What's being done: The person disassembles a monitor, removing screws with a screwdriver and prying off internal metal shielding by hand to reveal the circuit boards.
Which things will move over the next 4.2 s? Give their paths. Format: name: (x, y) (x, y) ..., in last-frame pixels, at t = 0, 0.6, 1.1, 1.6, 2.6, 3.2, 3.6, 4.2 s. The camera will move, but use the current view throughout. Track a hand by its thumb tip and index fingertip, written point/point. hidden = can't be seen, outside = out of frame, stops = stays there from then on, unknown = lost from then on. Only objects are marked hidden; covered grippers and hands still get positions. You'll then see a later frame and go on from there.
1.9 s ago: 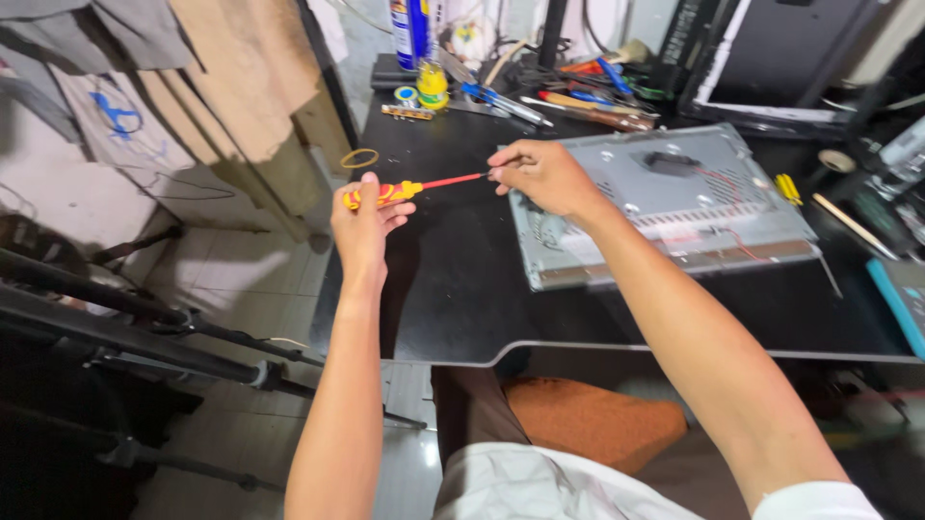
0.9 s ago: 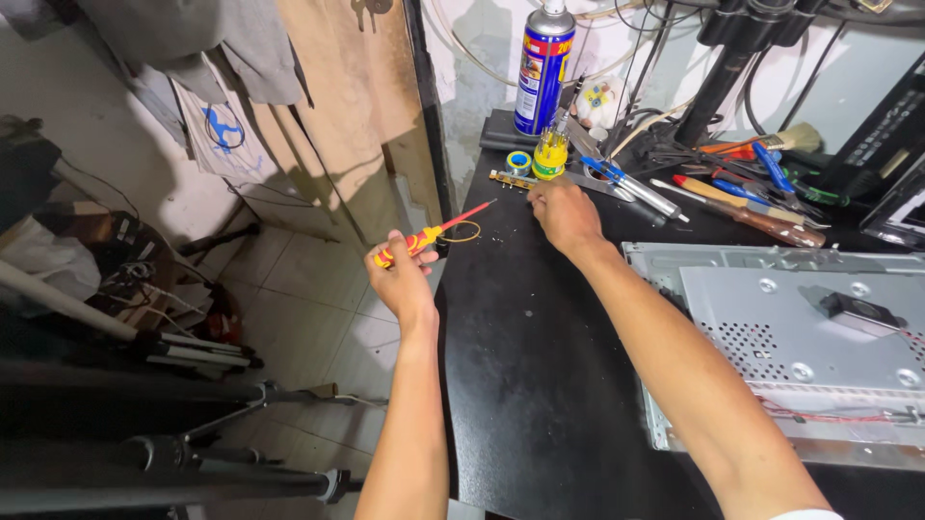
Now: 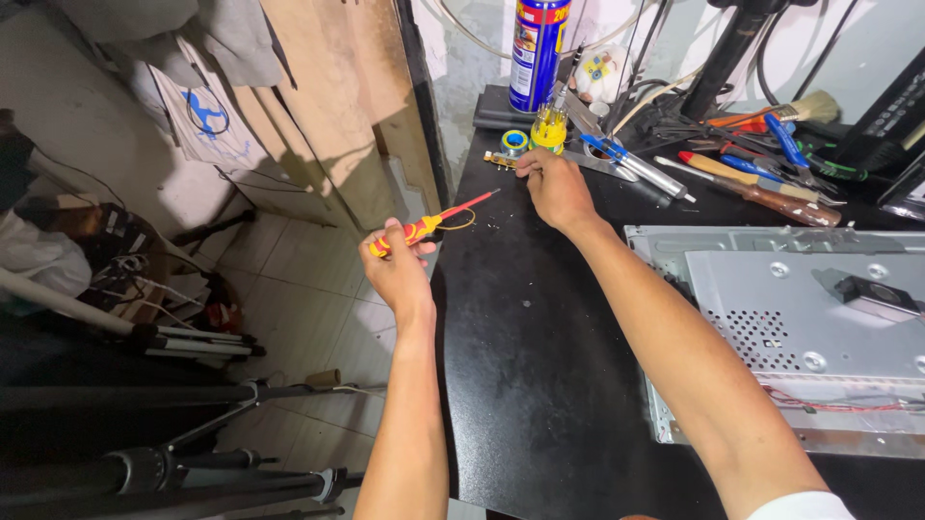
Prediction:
red and yellow screwdriver: (429, 225) (433, 222) (506, 229) (909, 192) outside outside (897, 188) (813, 173)
metal shield chassis with circuit boards: (812, 318) (812, 318) (812, 318) (771, 299) (724, 297) (683, 294) (698, 295) (698, 301)
LCD panel: (812, 355) (812, 355) (812, 355) (782, 344) (742, 343) (716, 339) (735, 337) (740, 341)
left hand: (391, 219)/(392, 227) (396, 215)/(400, 225) (462, 205)/(459, 212) (670, 266)/(641, 224) (652, 244)/(630, 209) (594, 218)/(579, 201) (597, 226)/(584, 213) (587, 226)/(579, 214)
right hand: (535, 171)/(524, 164) (542, 173)/(528, 164) (567, 240)/(564, 220) (891, 231)/(888, 236) outside outside (905, 220)/(898, 216) (868, 208)/(860, 196)

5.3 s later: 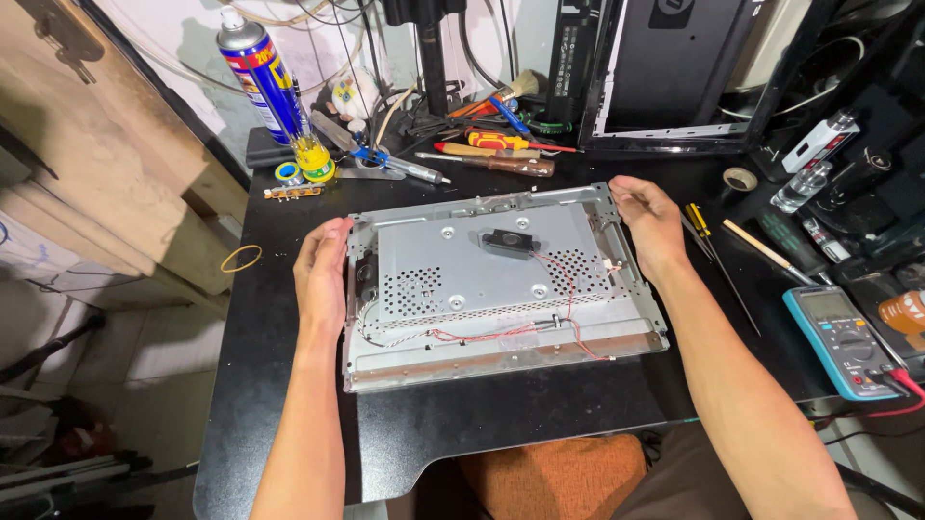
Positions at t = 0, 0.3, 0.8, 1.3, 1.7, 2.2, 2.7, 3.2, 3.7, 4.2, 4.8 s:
small black speaker with red wire: (509, 241) (509, 241) (509, 241) (509, 241) (500, 239) (587, 222) (600, 224) (592, 226) (596, 230) (598, 227) (601, 223)
left hand: (333, 235)/(340, 223) (356, 237)/(355, 228) (368, 256)/(374, 235) (373, 259)/(371, 242) (373, 259)/(371, 240) (370, 260)/(368, 241) (400, 314)/(376, 241) (417, 332)/(369, 241) (420, 327)/(370, 242) (419, 327)/(372, 244) (388, 289)/(363, 233)
right hand: (625, 195)/(617, 182) (608, 199)/(604, 190) (607, 222)/(601, 208) (575, 225)/(576, 205) (516, 256)/(514, 222) (606, 230)/(602, 193) (611, 238)/(605, 212) (601, 230)/(600, 214) (600, 221)/(609, 215) (604, 222)/(614, 216) (615, 222)/(615, 211)

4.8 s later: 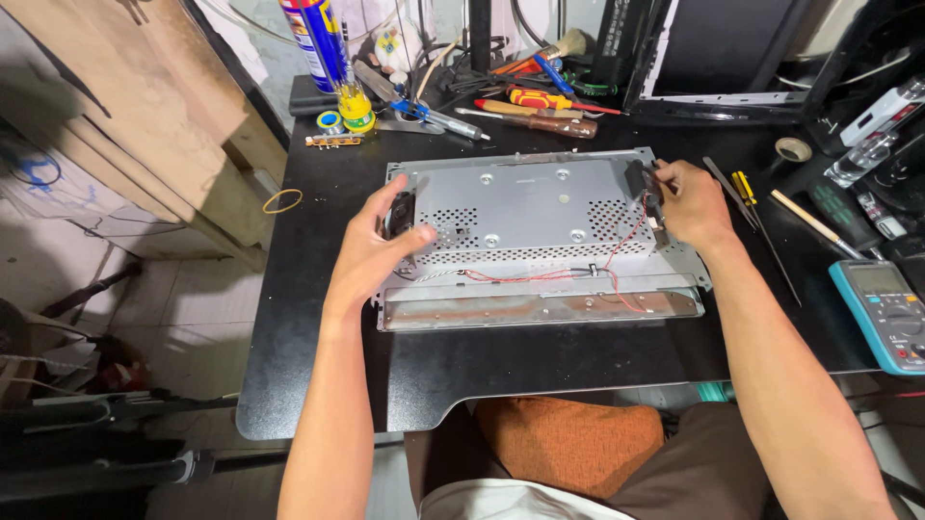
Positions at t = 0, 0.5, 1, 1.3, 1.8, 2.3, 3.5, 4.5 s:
small black speaker with red wire: (646, 185) (645, 178) (639, 174) (639, 171) (639, 177) (636, 182) (615, 207) (615, 207)
left hand: (431, 235)/(406, 180) (298, 197)/(345, 187) (313, 197)/(348, 190) (382, 210)/(374, 211) (386, 221)/(389, 206) (388, 225)/(390, 201) (374, 225)/(383, 200) (372, 225)/(381, 198)
right hand: (658, 187)/(658, 176) (653, 182)/(655, 175) (655, 190)/(654, 172) (655, 183)/(658, 166) (657, 183)/(651, 180) (648, 165)/(658, 145) (494, 306)/(490, 291) (506, 287)/(495, 285)

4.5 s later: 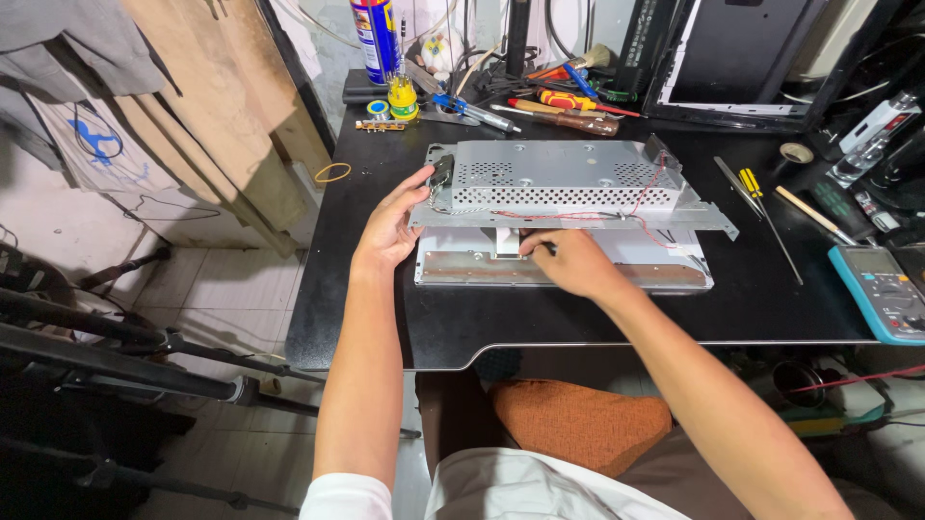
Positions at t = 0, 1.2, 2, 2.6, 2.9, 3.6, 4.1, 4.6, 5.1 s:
left hand: (424, 190)/(431, 170) (440, 233)/(450, 231) (471, 253)/(486, 251) (471, 253)/(495, 255) (475, 247)/(493, 253) (491, 252)/(498, 246) (510, 257)/(505, 243) (510, 250)/(507, 242) (479, 250)/(489, 250)
right hand: (539, 253)/(528, 253) (522, 248)/(517, 239) (526, 254)/(518, 245) (529, 257)/(519, 241) (528, 250)/(516, 240) stops

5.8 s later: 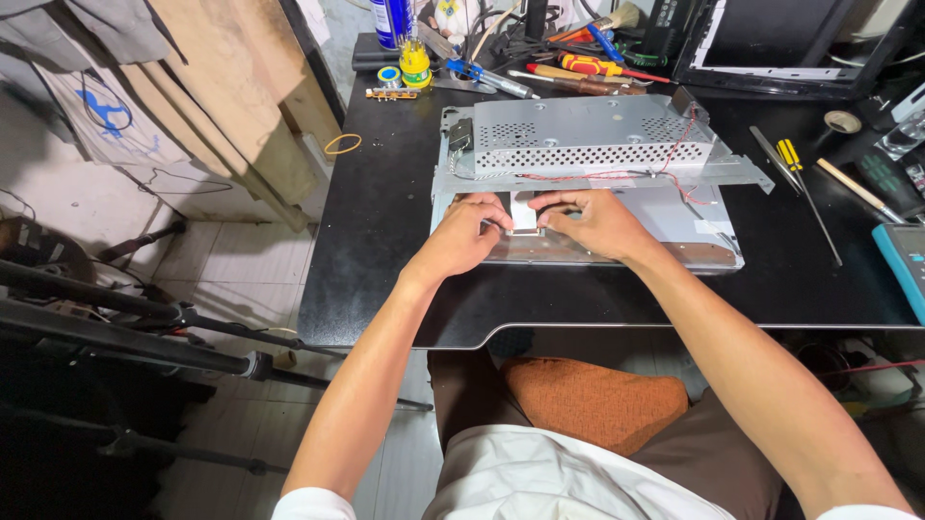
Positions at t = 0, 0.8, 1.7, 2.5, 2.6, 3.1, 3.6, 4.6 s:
metal shield chassis with circuit boards: (590, 142) (590, 142) (590, 142) (589, 129) (590, 127) (589, 124) (592, 99) (590, 70)
white ribbon cable: (523, 212) (527, 206) (528, 202) (529, 178) stops
left hand: (494, 229)/(509, 228) (506, 237)/(517, 225) (506, 216)/(515, 205) (469, 159)/(490, 173) (469, 158)/(495, 174) (469, 141)/(495, 158) (469, 104)/(493, 129) (448, 96)/(439, 75)
right hand: (544, 223)/(533, 207) (527, 208)/(539, 193) (532, 201)/(540, 193) (542, 226)/(547, 208) (572, 216)/(575, 206) (781, 146)/(775, 135) (715, 124)/(721, 95) (723, 90)/(731, 75)

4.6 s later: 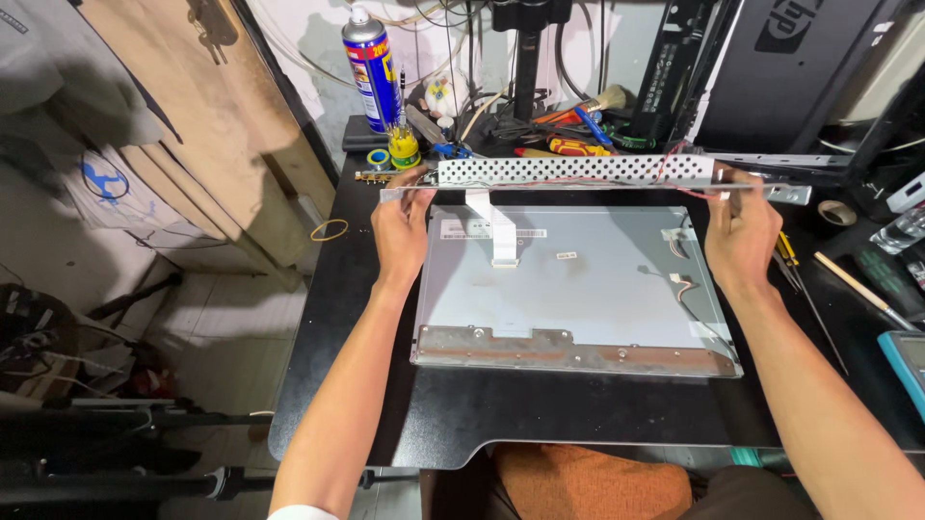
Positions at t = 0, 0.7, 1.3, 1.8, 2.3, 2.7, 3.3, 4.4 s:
metal shield chassis with circuit boards: (572, 173) (563, 157) (629, 123) (655, 115) (669, 152) (571, 190) (564, 232) (557, 242)
left hand: (429, 191)/(421, 170) (378, 141)/(374, 140) (333, 175)/(382, 176) (396, 211)/(415, 210) (392, 213)/(416, 214) (380, 209)/(423, 200) (418, 222)/(425, 237) (419, 236)/(423, 248)
right hand: (712, 192)/(720, 178) (713, 172)/(733, 174) (777, 173)/(758, 186) (794, 176)/(765, 185) (762, 194)/(739, 196) (717, 195)/(701, 212) (698, 222)/(685, 229) (695, 223)/(686, 231)

